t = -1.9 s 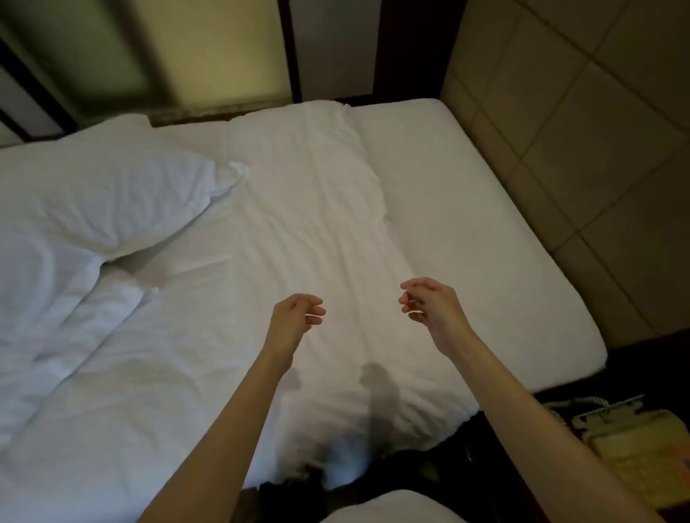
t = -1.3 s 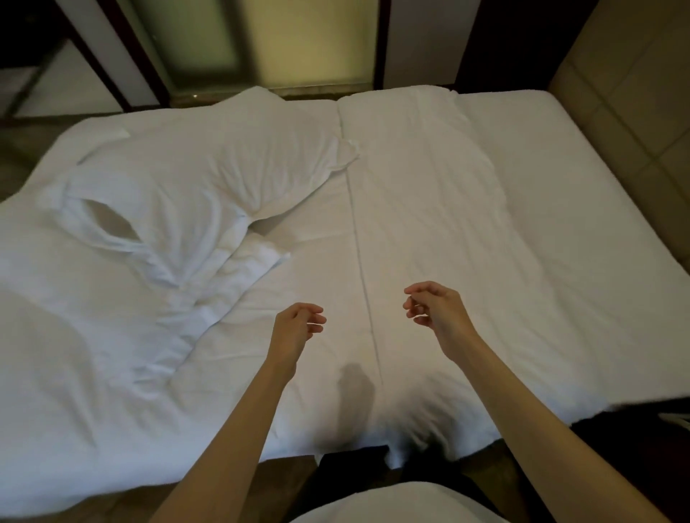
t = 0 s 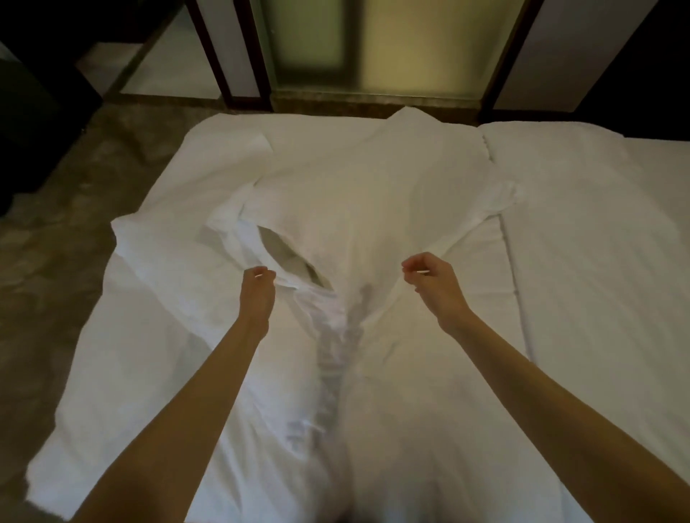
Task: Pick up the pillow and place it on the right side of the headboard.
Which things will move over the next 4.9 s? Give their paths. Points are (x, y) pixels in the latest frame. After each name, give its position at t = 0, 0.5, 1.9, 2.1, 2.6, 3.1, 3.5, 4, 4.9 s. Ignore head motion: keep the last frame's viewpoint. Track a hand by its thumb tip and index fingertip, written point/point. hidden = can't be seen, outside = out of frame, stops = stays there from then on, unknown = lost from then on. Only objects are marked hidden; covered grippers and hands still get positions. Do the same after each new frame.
white pillow: (372, 210) (373, 199) (468, 253) (512, 277) (538, 328) (520, 322) (527, 328) (673, 379) outside
left hand: (271, 273)/(267, 268) (270, 186)/(252, 176) (470, 352)/(455, 309) (519, 390)/(508, 355) (501, 347)/(482, 325) (489, 287)/(447, 290) (492, 294)/(486, 299) (679, 337)/(686, 354) outside
right hand: (407, 278)/(402, 268) (355, 220)/(373, 189) (568, 334)/(564, 319) (597, 361)/(602, 346) (608, 382)/(634, 384) (570, 354)/(583, 373) (596, 363)/(598, 364) outside outside

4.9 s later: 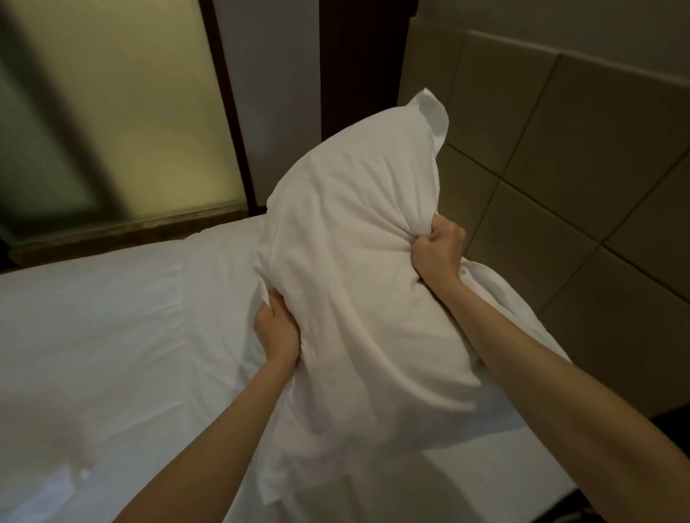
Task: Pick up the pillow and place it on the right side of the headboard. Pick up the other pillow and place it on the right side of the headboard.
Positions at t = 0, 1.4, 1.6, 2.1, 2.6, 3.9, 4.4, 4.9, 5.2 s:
white pillow: (361, 291) (403, 247) (412, 234) (415, 234) (408, 237) (422, 222) stops
left hand: (269, 286)/(294, 308) (372, 213)/(372, 213) (374, 207)/(376, 207) (395, 210)/(400, 211) (403, 214)/(407, 218) (357, 273)/(375, 272) (298, 363)/(318, 357) (218, 484)/(241, 469) outside
right hand: (430, 247)/(429, 241) (452, 206)/(465, 204) (467, 161)/(472, 169) (484, 182)/(491, 184) (489, 233)/(504, 231) (470, 270)/(467, 271) (422, 358)/(419, 357) (352, 434)/(345, 435) (226, 501)/(214, 507)

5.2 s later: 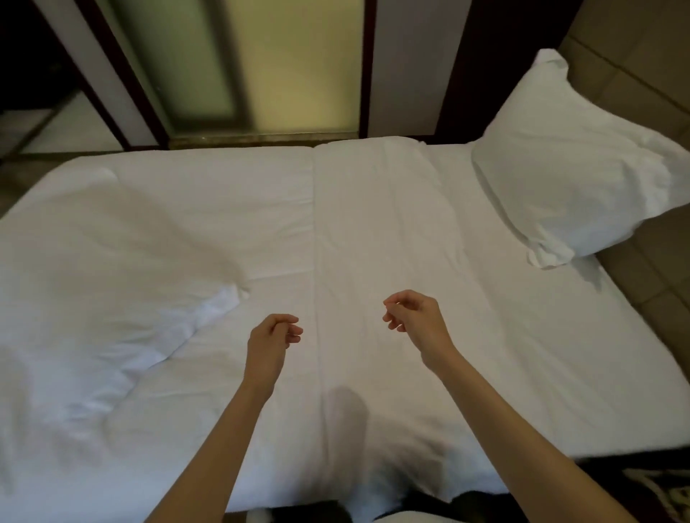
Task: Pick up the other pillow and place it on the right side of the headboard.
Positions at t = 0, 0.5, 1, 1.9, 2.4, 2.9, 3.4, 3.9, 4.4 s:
white pillow: (97, 291) (97, 291) (97, 291) (103, 291) (110, 296) (123, 321) (128, 334) (124, 336) (111, 325)
left hand: (281, 329)/(299, 322) (101, 347)/(121, 338) (42, 345)/(53, 336) (21, 296)/(6, 326) (32, 294)/(36, 305) (40, 316)/(43, 323) (43, 335)/(48, 342) (43, 335)/(30, 360) (5, 299)/(6, 297)
right hand: (390, 309)/(385, 307) (213, 306)/(204, 303) (175, 280)/(170, 276) (141, 258)/(173, 244) (154, 262)/(171, 267) (167, 283)/(163, 290) (184, 302)/(186, 306) (139, 296)/(177, 291) (129, 261)/(140, 250)

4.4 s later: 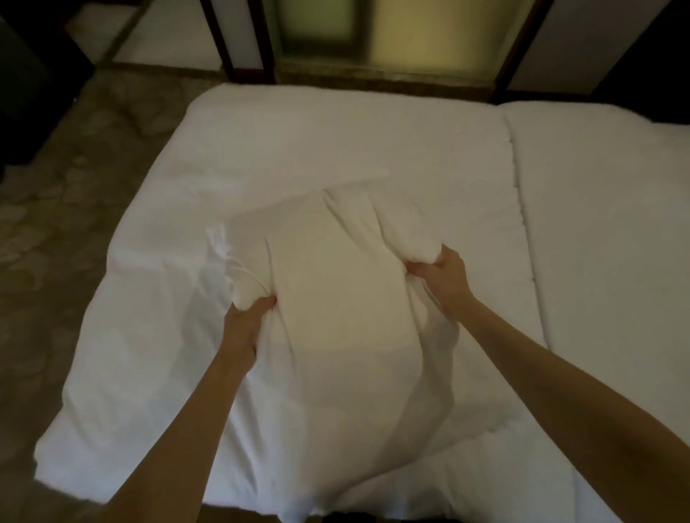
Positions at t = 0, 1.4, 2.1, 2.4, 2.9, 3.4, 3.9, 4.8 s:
white pillow: (340, 324) outside outside outside outside outside outside outside
left hand: (275, 297)/(263, 289) outside outside outside outside outside outside outside
right hand: (407, 269)/(413, 255) outside outside outside outside outside outside outside

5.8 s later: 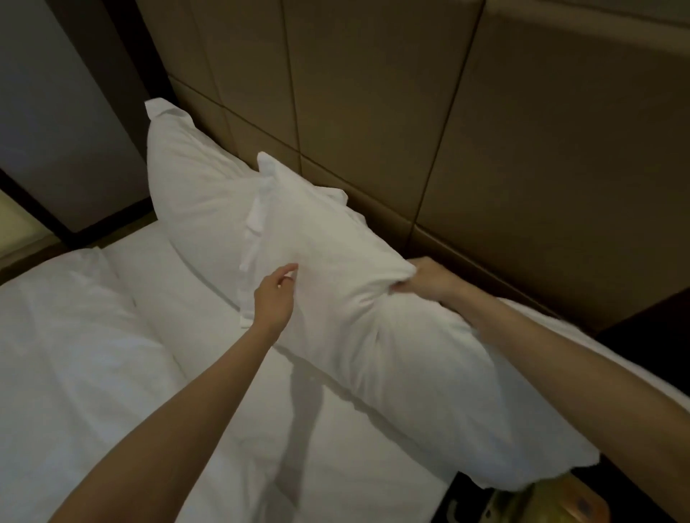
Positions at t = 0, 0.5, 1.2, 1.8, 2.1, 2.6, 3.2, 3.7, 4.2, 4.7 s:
white pillow: (404, 340) (405, 363) (412, 357) (437, 350) (428, 361) (378, 324) stops
left hand: (284, 278)/(296, 266) (282, 296)/(292, 278) (312, 296)/(318, 284) (341, 222)/(337, 222) (334, 253)/(333, 254) (201, 238)/(215, 239) (147, 262)/(163, 259) (140, 263)/(154, 260) (173, 273)/(189, 270) (173, 281)/(195, 278)
right hand: (385, 289)/(389, 283) (433, 302)/(450, 301) (442, 336)/(467, 314) (476, 278)/(499, 285) (468, 298)/(477, 300) (328, 222)/(319, 219) (276, 215)/(291, 202) (261, 171)/(260, 173) (293, 206)/(299, 192) (299, 197)/(288, 202)

